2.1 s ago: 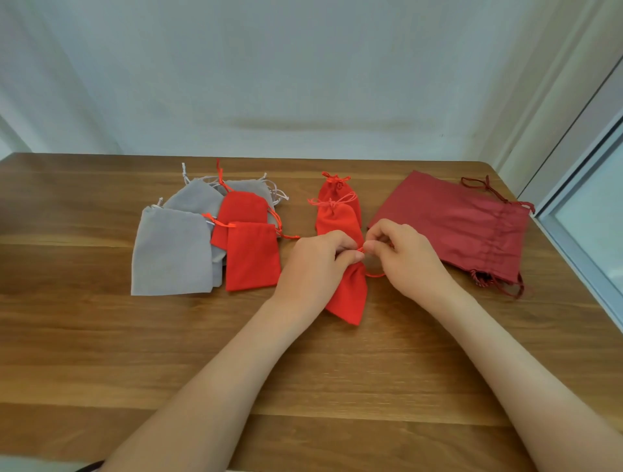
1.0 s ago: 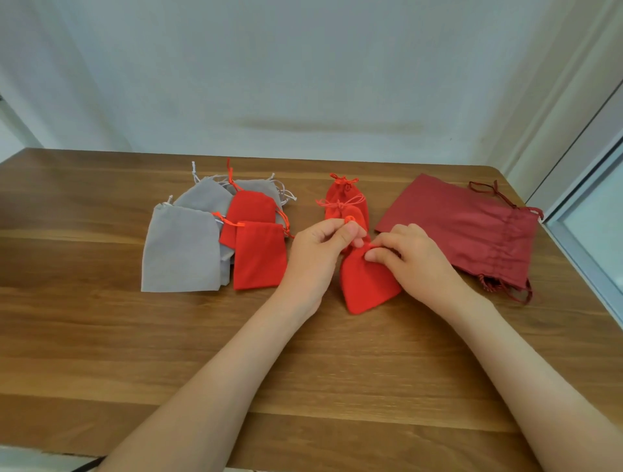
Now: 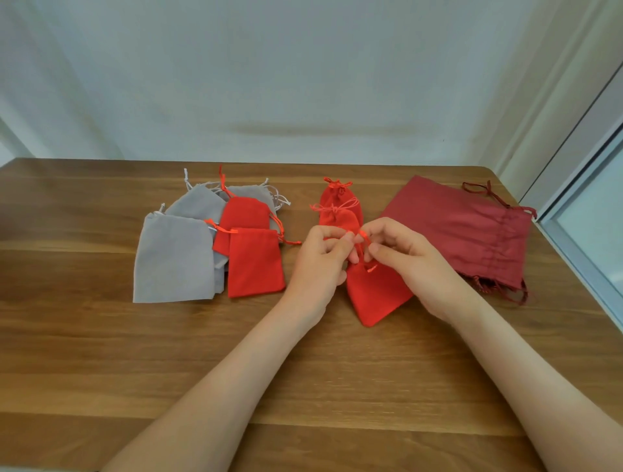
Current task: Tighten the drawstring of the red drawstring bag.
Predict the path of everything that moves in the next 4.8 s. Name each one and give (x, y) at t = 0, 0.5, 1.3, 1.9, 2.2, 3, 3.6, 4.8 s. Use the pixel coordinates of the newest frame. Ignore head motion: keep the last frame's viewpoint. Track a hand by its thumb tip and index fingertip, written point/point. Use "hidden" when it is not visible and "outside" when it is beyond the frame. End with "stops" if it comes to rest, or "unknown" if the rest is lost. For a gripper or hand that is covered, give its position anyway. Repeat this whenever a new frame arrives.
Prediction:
small red drawstring bag: (375, 288) (367, 283) (372, 277) (380, 291) (374, 298) (379, 299) (373, 290) (358, 276)
left hand: (352, 234)/(353, 234) (354, 239)/(367, 248) (354, 240)/(368, 242) (356, 240)/(365, 250) (354, 235)/(357, 257) (358, 252)/(363, 251) (361, 235)/(375, 218) (355, 231)/(346, 233)
right hand: (368, 247)/(354, 242) (365, 252)/(361, 230) (370, 240)/(365, 240) (366, 241)/(361, 238) (356, 252)/(353, 258) (361, 248)/(357, 258) (365, 233)/(353, 243) (362, 235)/(354, 242)

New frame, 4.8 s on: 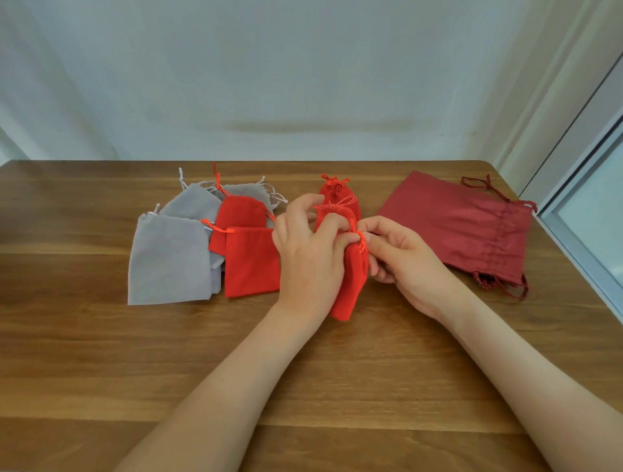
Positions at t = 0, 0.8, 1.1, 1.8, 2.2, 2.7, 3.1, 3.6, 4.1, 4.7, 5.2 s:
small red drawstring bag: (352, 275) (358, 270) (352, 257) (348, 243) stops
small red drawstring bag: (252, 262) (252, 262) (252, 262) (238, 264) (240, 252) (333, 264) (360, 263) (404, 230) (379, 241) (353, 261) (367, 271)
left hand: (352, 228)/(344, 231) (338, 229)/(340, 233) (331, 221)/(325, 232) (249, 235)/(253, 225) (250, 238)/(255, 228) (318, 205)/(318, 212) (327, 210)/(326, 224) (374, 253)/(346, 244) (339, 255)/(340, 236) (331, 212)/(325, 239) (320, 211)/(325, 234)
right hand: (359, 232)/(351, 240) (373, 232)/(368, 239) (367, 225)/(367, 225) (356, 250)/(355, 240) (353, 251)/(351, 220) (372, 224)/(357, 193) (354, 236)/(346, 233) (427, 208)/(420, 224) (395, 211)/(385, 221) (384, 219)/(365, 229) (423, 206)/(415, 188)

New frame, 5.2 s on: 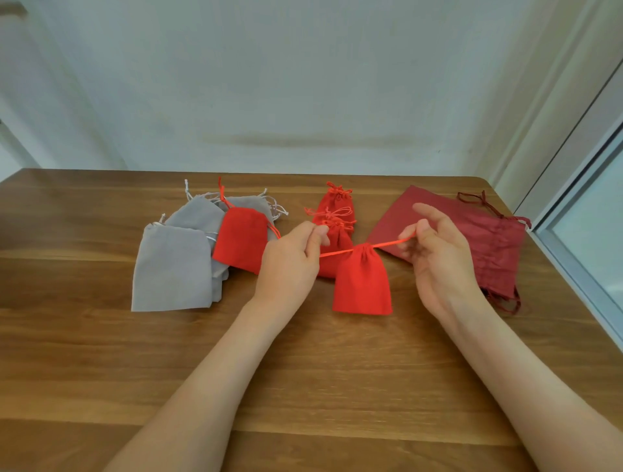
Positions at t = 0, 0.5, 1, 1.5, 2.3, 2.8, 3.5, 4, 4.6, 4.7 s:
small red drawstring bag: (362, 282) (350, 294) (346, 309) (353, 305) (359, 306) (362, 305) (357, 308) (348, 288) (341, 301) (343, 303)
left hand: (319, 224)/(323, 246) (343, 242)/(329, 264) (342, 243)/(338, 259) (346, 254)/(355, 267) (348, 248)/(345, 240) (352, 256)/(356, 264) (360, 262)/(360, 276) (351, 238)/(362, 234) (350, 247)/(359, 254) (352, 250)/(362, 258)
right hand: (418, 221)/(410, 203) (362, 244)/(361, 255) (348, 259)/(348, 263) (355, 249)/(357, 251) (353, 252)/(347, 245) (361, 249)/(354, 248) (361, 249)/(353, 242) (356, 255)/(354, 265) (376, 252)/(370, 263) (368, 258)/(360, 259)

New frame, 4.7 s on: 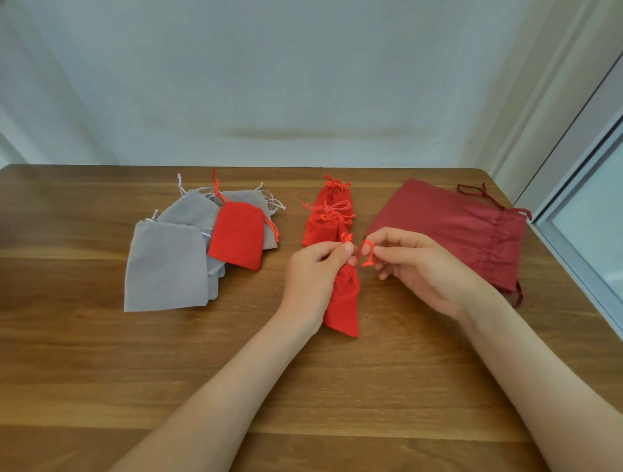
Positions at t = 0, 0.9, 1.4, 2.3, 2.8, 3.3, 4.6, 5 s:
small red drawstring bag: (344, 299) (346, 301) (349, 303) (352, 300) (366, 304) (370, 298) (351, 287) (365, 288)
left hand: (352, 245)/(363, 253) (359, 248)/(365, 257) (359, 249)/(373, 254) (351, 251)/(354, 254) (376, 259)/(379, 258) (355, 259)/(354, 265) (344, 236)/(357, 238) (343, 234)/(360, 232)
right hand: (369, 252)/(360, 254) (366, 232)/(357, 231) (365, 246)/(364, 250) (364, 253)/(358, 250) (360, 246)/(360, 248) (357, 251)/(349, 232) (347, 264)/(338, 246) (354, 260)/(370, 273)

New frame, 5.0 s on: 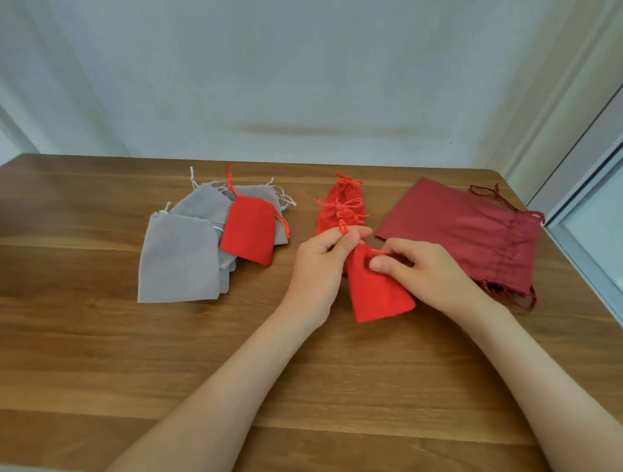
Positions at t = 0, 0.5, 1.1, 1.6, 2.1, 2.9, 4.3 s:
small red drawstring bag: (377, 286) (376, 302) (382, 297) (391, 312) (387, 300) (386, 294) (383, 311)
left hand: (356, 231)/(374, 230) (370, 247)/(363, 244) (366, 245)/(379, 248) (376, 247)/(381, 260) (364, 236)/(380, 247) (366, 241)/(377, 236) (367, 264)/(371, 261)
right hand: (366, 258)/(382, 272) (390, 233)/(390, 251) (371, 257)/(363, 253) (375, 254)/(373, 245) (375, 241)/(369, 236) (374, 241)/(382, 238) (365, 260)/(363, 269)

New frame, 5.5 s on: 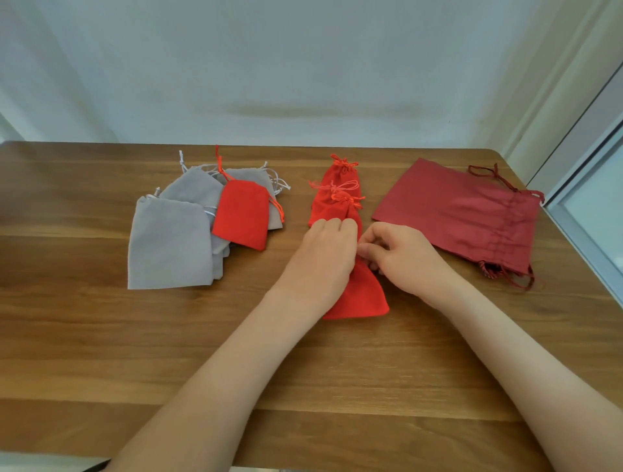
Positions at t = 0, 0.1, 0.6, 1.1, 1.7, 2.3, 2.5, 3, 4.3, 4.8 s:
small red drawstring bag: (359, 291) (360, 292) (363, 287) (366, 280) (360, 278) (359, 274) (362, 272) (377, 263) (317, 268) (317, 268)
small red drawstring bag: (242, 213) (242, 213) (242, 213) (242, 213) (242, 213) (242, 213) (242, 213) (242, 213) (246, 215) (328, 221)
left hand: (340, 247)/(345, 245) (344, 248)/(349, 252) (363, 225)/(362, 244) (353, 227)/(360, 233) (368, 227)/(355, 204) (361, 223)/(355, 226) (361, 221)/(350, 234) (335, 232)/(346, 232) (229, 194)/(218, 174) (323, 196)/(321, 170)
right hand: (358, 245)/(356, 253) (359, 244)/(357, 252) (369, 235)/(356, 232) (369, 228)/(361, 230) (367, 241)/(366, 245) (365, 231)/(364, 240) (368, 230)/(365, 236) (379, 224)/(373, 229) (306, 234)/(299, 204) (339, 194)/(327, 189)

